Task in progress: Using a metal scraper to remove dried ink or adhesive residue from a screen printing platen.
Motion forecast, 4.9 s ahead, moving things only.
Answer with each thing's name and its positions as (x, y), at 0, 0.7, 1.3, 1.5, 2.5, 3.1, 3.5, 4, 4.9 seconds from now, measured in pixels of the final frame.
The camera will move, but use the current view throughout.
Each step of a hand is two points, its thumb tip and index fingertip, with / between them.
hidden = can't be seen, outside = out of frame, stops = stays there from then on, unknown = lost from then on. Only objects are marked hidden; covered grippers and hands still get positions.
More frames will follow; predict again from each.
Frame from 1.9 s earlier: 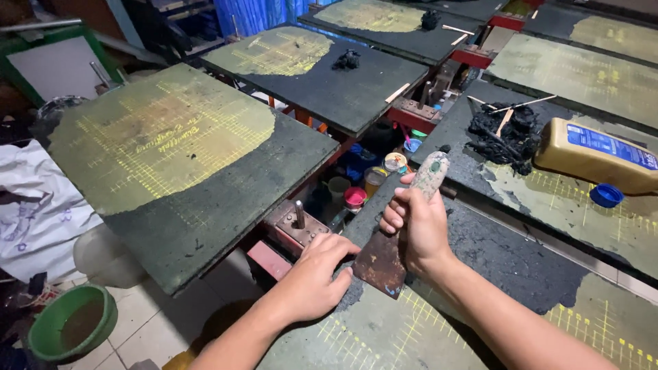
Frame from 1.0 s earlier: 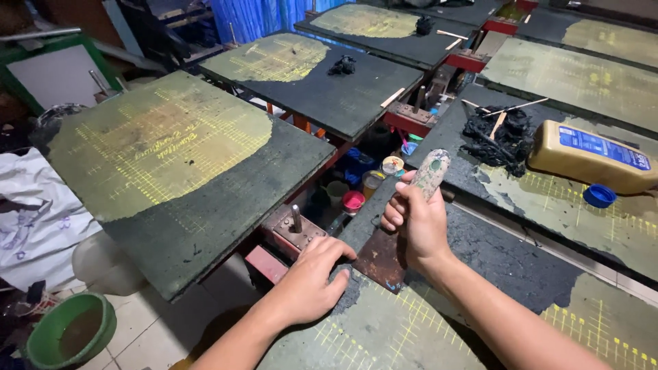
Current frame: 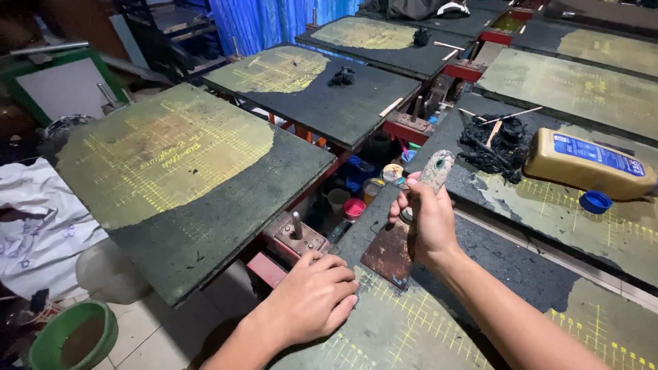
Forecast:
rusty metal scraper with paint-stained handle: (408, 220) (404, 228) (406, 230) (404, 226) (398, 201) (391, 220) (390, 220) (385, 219) (389, 226)
left hand: (356, 300)/(350, 295) (353, 309)/(358, 294) (348, 307)/(345, 284) (349, 312)/(353, 276) (363, 245)/(365, 245) (354, 252)/(358, 251) (357, 255)/(360, 252) (354, 262)/(356, 259) (359, 247)/(367, 246)
right hand: (410, 181)/(412, 180) (402, 186)/(408, 189) (397, 183)/(407, 189) (401, 182)/(404, 175) (388, 155)/(377, 159) (387, 175)/(386, 175) (388, 174)/(393, 175) (378, 178)/(380, 174) (387, 178)/(392, 184)

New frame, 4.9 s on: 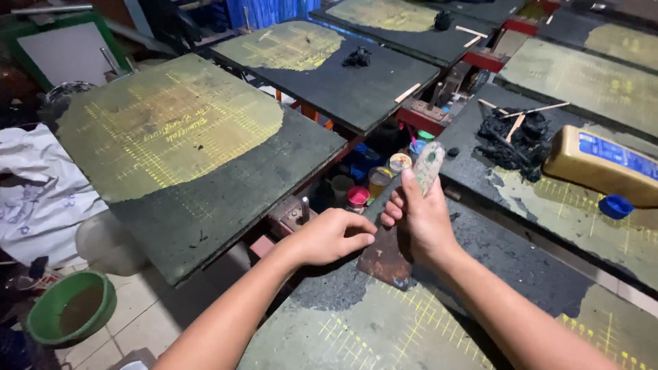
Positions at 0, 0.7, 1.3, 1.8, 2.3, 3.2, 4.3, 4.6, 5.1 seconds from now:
rusty metal scraper with paint-stained handle: (403, 218) (403, 213) (404, 215) (403, 216) (407, 217) (410, 217) (405, 216) (420, 196) (415, 205)
left hand: (369, 237)/(377, 237) (363, 250)/(363, 250) (363, 249)/(364, 249) (366, 251)/(364, 253) (366, 251)/(365, 254) (369, 250)/(365, 253) (365, 255)/(363, 257) (371, 232)/(374, 238) (360, 225)/(371, 232)
right hand: (405, 167)/(410, 174) (402, 169)/(404, 167) (405, 168)/(409, 173) (405, 169)/(409, 170) (392, 178)/(405, 170) (395, 186)/(408, 172) (383, 187)/(396, 173) (431, 151)/(420, 151) (454, 136)/(460, 116)

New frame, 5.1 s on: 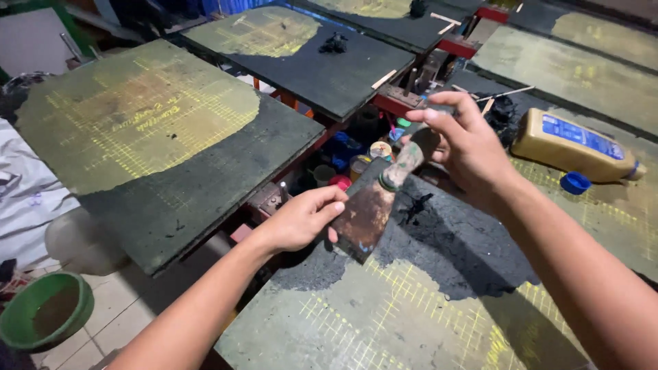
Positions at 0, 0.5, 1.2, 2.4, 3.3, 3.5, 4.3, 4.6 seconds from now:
rusty metal scraper with paint-stained handle: (391, 183) (418, 229) (427, 243) (423, 247) (417, 246) (415, 245) (422, 247) (421, 247)
left hand: (339, 205)/(349, 212) (365, 230)/(370, 237) (336, 264)/(338, 259) (336, 262)/(342, 260) (337, 265)/(342, 260) (336, 264)/(342, 260) (335, 263)/(342, 261) (333, 262)/(335, 257)
right hand: (426, 114)/(432, 95) (424, 219)/(419, 214) (433, 228)/(430, 227) (429, 238)/(433, 242) (423, 236)/(422, 237) (420, 235)/(420, 237) (428, 230)/(430, 235) (424, 230)/(430, 235)

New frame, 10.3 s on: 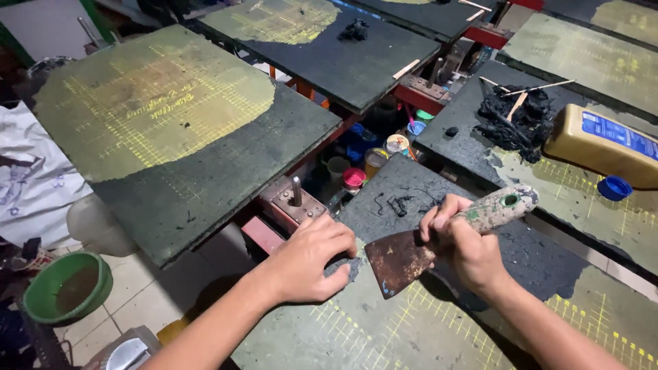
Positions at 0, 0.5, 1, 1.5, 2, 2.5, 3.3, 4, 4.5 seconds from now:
rusty metal scraper with paint-stained handle: (435, 239) (449, 244) (435, 237) (439, 241) (434, 237) (467, 208) (387, 182) stops
left hand: (347, 267)/(348, 262) (342, 265)/(346, 260) (347, 264)/(348, 261) (349, 268)/(363, 247) (351, 257)/(369, 246) (346, 260)/(367, 222) (344, 262)/(361, 230) (344, 263)/(356, 245) (345, 264)/(356, 247)
right hand: (440, 220)/(443, 228) (456, 223)/(464, 230) (439, 219)/(441, 224) (449, 221)/(451, 228) (438, 220)/(441, 224) (477, 179)/(475, 181) (384, 145)/(377, 157) (378, 150)/(373, 166) (378, 152)/(373, 168)

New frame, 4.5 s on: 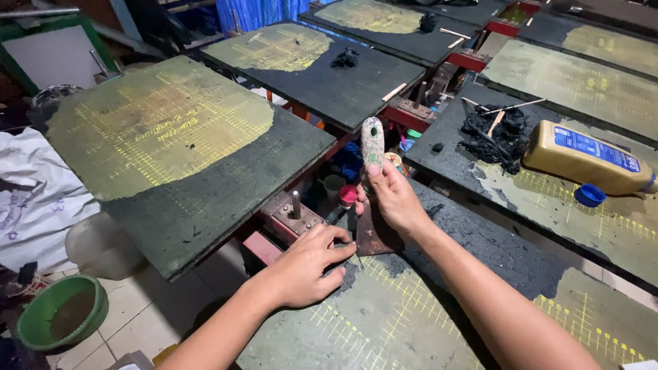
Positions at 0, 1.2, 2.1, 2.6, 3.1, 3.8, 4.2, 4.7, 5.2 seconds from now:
left hand: (343, 270)/(353, 255) (344, 270)/(354, 256) (343, 271)/(358, 242) (345, 271)/(352, 251) stops
right hand: (370, 165)/(366, 180) (364, 168)/(354, 174) (386, 161)/(371, 160) (371, 166)/(365, 177) (372, 172)/(362, 178) (376, 175)/(363, 170) (377, 175)/(365, 171) (376, 170)/(371, 178) (372, 177)/(364, 181)

